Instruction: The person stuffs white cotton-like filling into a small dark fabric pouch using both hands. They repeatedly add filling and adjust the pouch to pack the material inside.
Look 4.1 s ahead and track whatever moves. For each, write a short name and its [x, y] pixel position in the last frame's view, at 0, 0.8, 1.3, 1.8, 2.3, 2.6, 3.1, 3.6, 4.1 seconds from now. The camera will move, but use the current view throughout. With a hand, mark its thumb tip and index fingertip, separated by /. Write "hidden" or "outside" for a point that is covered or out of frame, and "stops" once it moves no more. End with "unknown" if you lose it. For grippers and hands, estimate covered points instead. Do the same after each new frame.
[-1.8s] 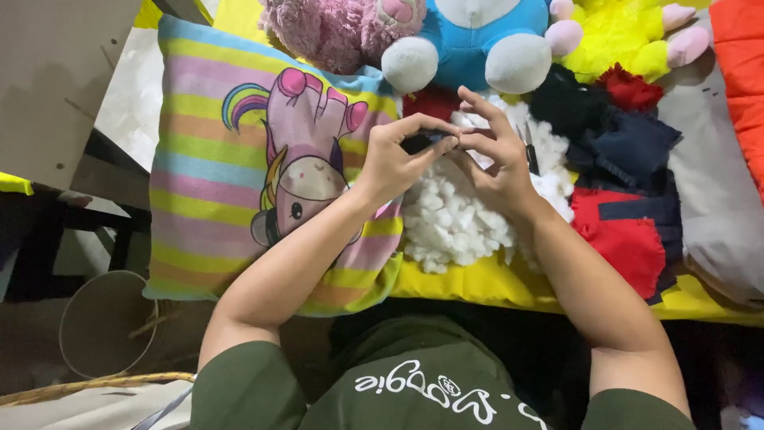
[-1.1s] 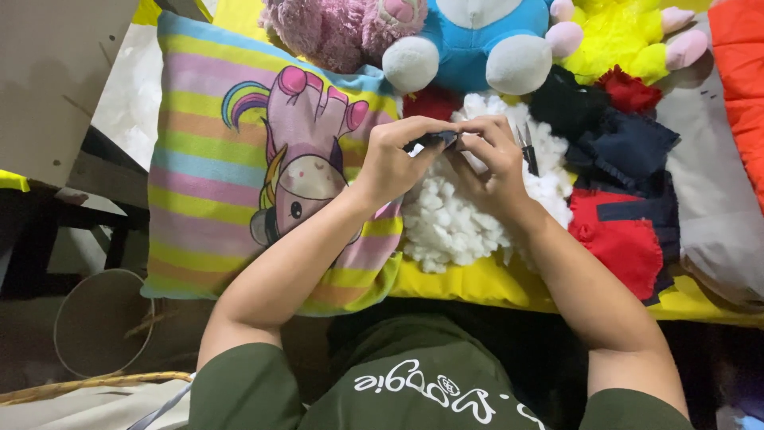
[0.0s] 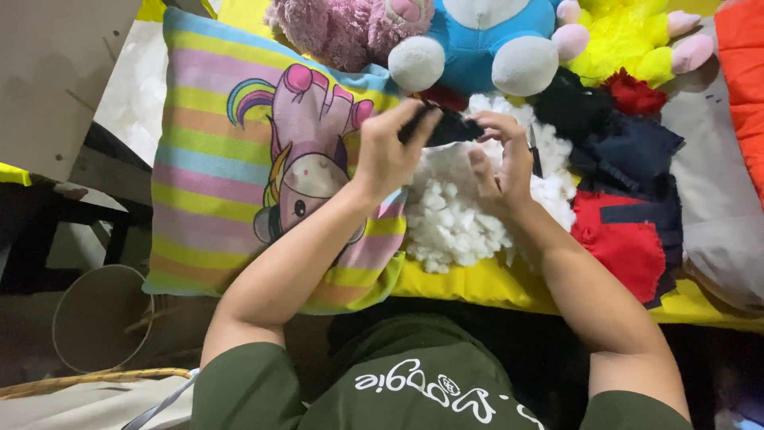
small dark navy fabric pouch: [444, 127] [426, 121] [440, 129] [444, 139] [442, 141] [442, 143] [440, 142] [439, 146] [439, 151]
tuft of white stuffing: hidden hidden [481, 135] [480, 128] [468, 128] [464, 138] [468, 135] [467, 138] [469, 142]
left hand: [437, 112]/[435, 117] [411, 97]/[415, 93] [454, 133]/[449, 119] [452, 146]/[455, 131] [456, 147]/[452, 136] [453, 148]/[455, 137] [450, 143]/[459, 132] [451, 144]/[459, 136] [448, 151]/[459, 142]
right hand: [470, 148]/[477, 120] [467, 163]/[448, 142] [492, 131]/[484, 125] [480, 127]/[491, 123] [472, 132]/[475, 127] [466, 135]/[468, 136] stops

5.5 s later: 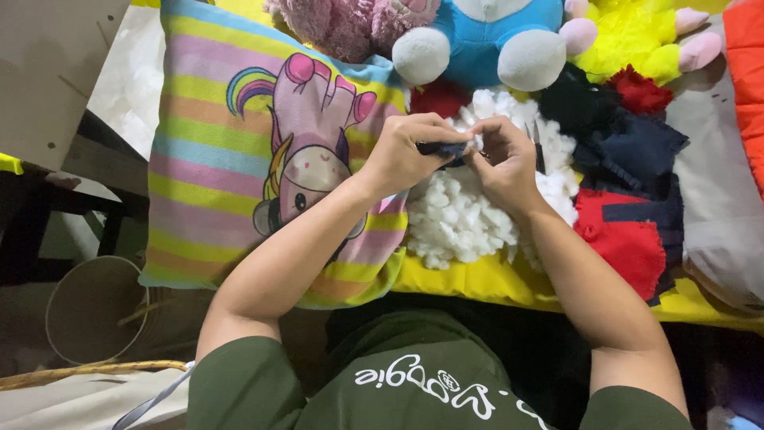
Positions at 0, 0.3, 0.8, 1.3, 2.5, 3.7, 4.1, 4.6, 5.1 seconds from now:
small dark navy fabric pouch: [445, 150] [445, 143] [445, 147] [445, 147] [441, 145] [444, 134] [442, 135] [445, 139] [447, 142]
left hand: [457, 154]/[468, 143] [457, 142]/[458, 125] [453, 140]/[460, 128] [452, 136]/[458, 124] [452, 139]/[459, 124] [454, 143]/[455, 131] [458, 147]/[456, 130] [459, 146]/[456, 139] [460, 150]/[464, 137]

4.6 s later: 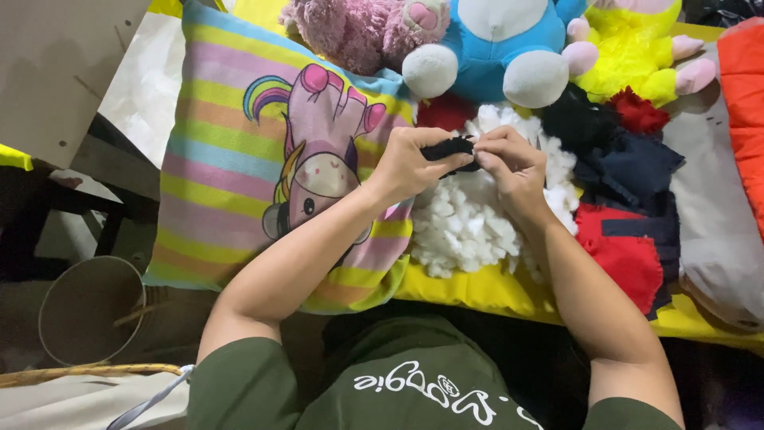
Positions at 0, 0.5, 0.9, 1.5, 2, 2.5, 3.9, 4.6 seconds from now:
small dark navy fabric pouch: [450, 150] [452, 154] [446, 143] [449, 147] [451, 142] [451, 146] [420, 111] [444, 142]
left hand: [464, 158]/[461, 152] [465, 162]/[469, 149] [455, 153]/[456, 146] [461, 153]/[471, 127] [463, 144]/[468, 129] [460, 147]/[465, 135] [404, 93]/[414, 89] [452, 149]/[452, 132]
right hand: [477, 152]/[472, 151] [473, 151]/[478, 146] [463, 156]/[462, 142] [456, 149]/[465, 144] [461, 154]/[465, 145] [466, 154]/[472, 149] [477, 137]/[476, 133] [480, 136]/[495, 136]

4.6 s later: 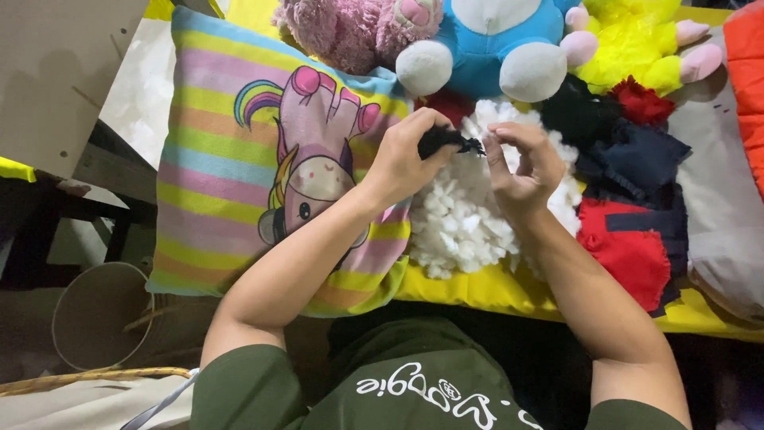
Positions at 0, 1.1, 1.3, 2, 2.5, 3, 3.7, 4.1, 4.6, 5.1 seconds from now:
small dark navy fabric pouch: [445, 140] [448, 145] [448, 143] [445, 147] [447, 151] [446, 147] [459, 147] [424, 104] [424, 108] [448, 136]
left hand: [454, 147]/[453, 130] [456, 150]/[455, 151] [455, 150]/[450, 151] [456, 140]/[448, 154] [455, 141]/[456, 159] [457, 138]/[450, 157] [459, 143]/[460, 151] [404, 96]/[406, 91] [402, 98]/[408, 97] [437, 124]/[448, 126]
right hand: [482, 133]/[497, 132] [475, 139]/[476, 142] [475, 143]/[473, 143] [468, 144]/[473, 143] [459, 149]/[462, 149] [446, 174]/[450, 159] [466, 154]/[472, 149] [456, 179]/[458, 173] [445, 176]/[452, 174] [495, 139]/[484, 135]

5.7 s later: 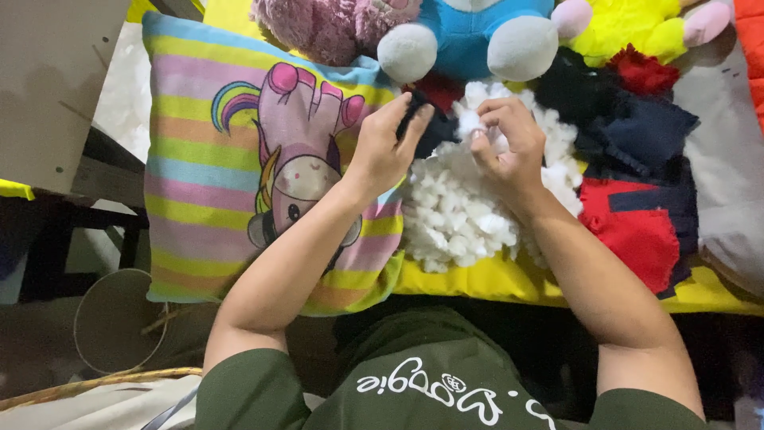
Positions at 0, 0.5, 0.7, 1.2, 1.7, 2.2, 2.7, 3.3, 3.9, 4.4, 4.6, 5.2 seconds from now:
small dark navy fabric pouch: [430, 124] [437, 126] [438, 128] [437, 130] [437, 133] [430, 135] [433, 139] [430, 132] [452, 93] [448, 96] [442, 97] [441, 116]
tuft of white stuffing: [489, 135] [476, 119] [481, 118] [475, 117] [475, 123] [459, 128] [465, 128] [461, 127] hidden hidden hidden hidden
left hand: [427, 109]/[424, 115] [440, 127]/[427, 133] [434, 126]/[434, 126] [439, 134]/[432, 125] [440, 137]/[435, 127] [442, 143]/[438, 132] [439, 141]/[448, 128] [438, 130]/[437, 127] [445, 125]/[436, 119] [427, 113]/[430, 114] [422, 110]/[424, 104] [436, 130]/[436, 123]
right hand: [471, 127]/[479, 131] [474, 118]/[479, 122] [478, 115]/[492, 118] [471, 117]/[474, 104] [474, 122]/[478, 115] [463, 127]/[458, 122] [470, 119]/[469, 121] [478, 129]/[461, 135] [480, 111]/[484, 108] [463, 124]/[459, 118] [467, 124]/[462, 123] [446, 141]/[450, 129]

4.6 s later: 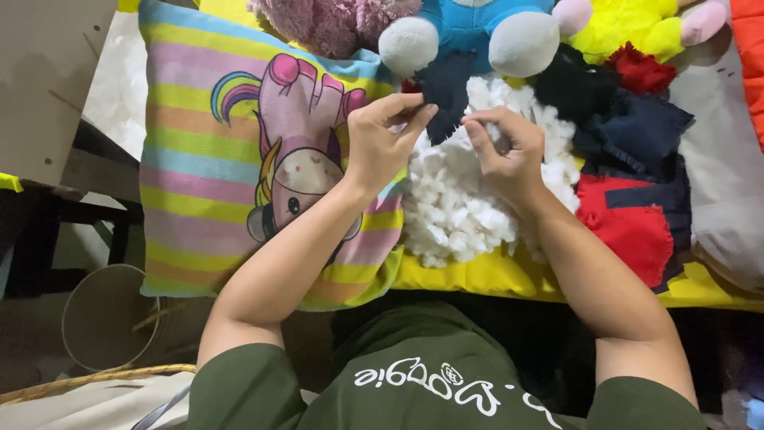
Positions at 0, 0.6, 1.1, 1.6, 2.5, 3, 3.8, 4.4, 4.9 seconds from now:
small dark navy fabric pouch: [445, 96] [444, 115] [443, 117] [444, 118] [453, 119] [466, 125] [455, 127] [435, 115] [448, 133]
left hand: [426, 108]/[427, 102] [440, 129]/[440, 122] [450, 138]/[442, 133] [448, 133]/[443, 129] [452, 136]/[454, 131] [456, 143]/[460, 122] [451, 132]/[446, 135] [424, 116]/[427, 114] [445, 124]/[451, 126]
right hand: [470, 124]/[464, 123] [448, 140]/[453, 128] [455, 138]/[454, 135] [453, 141]/[453, 142] [471, 131]/[465, 142] [478, 142]/[463, 146] [473, 131]/[469, 141] [482, 118]/[485, 115] [465, 129]/[463, 128]

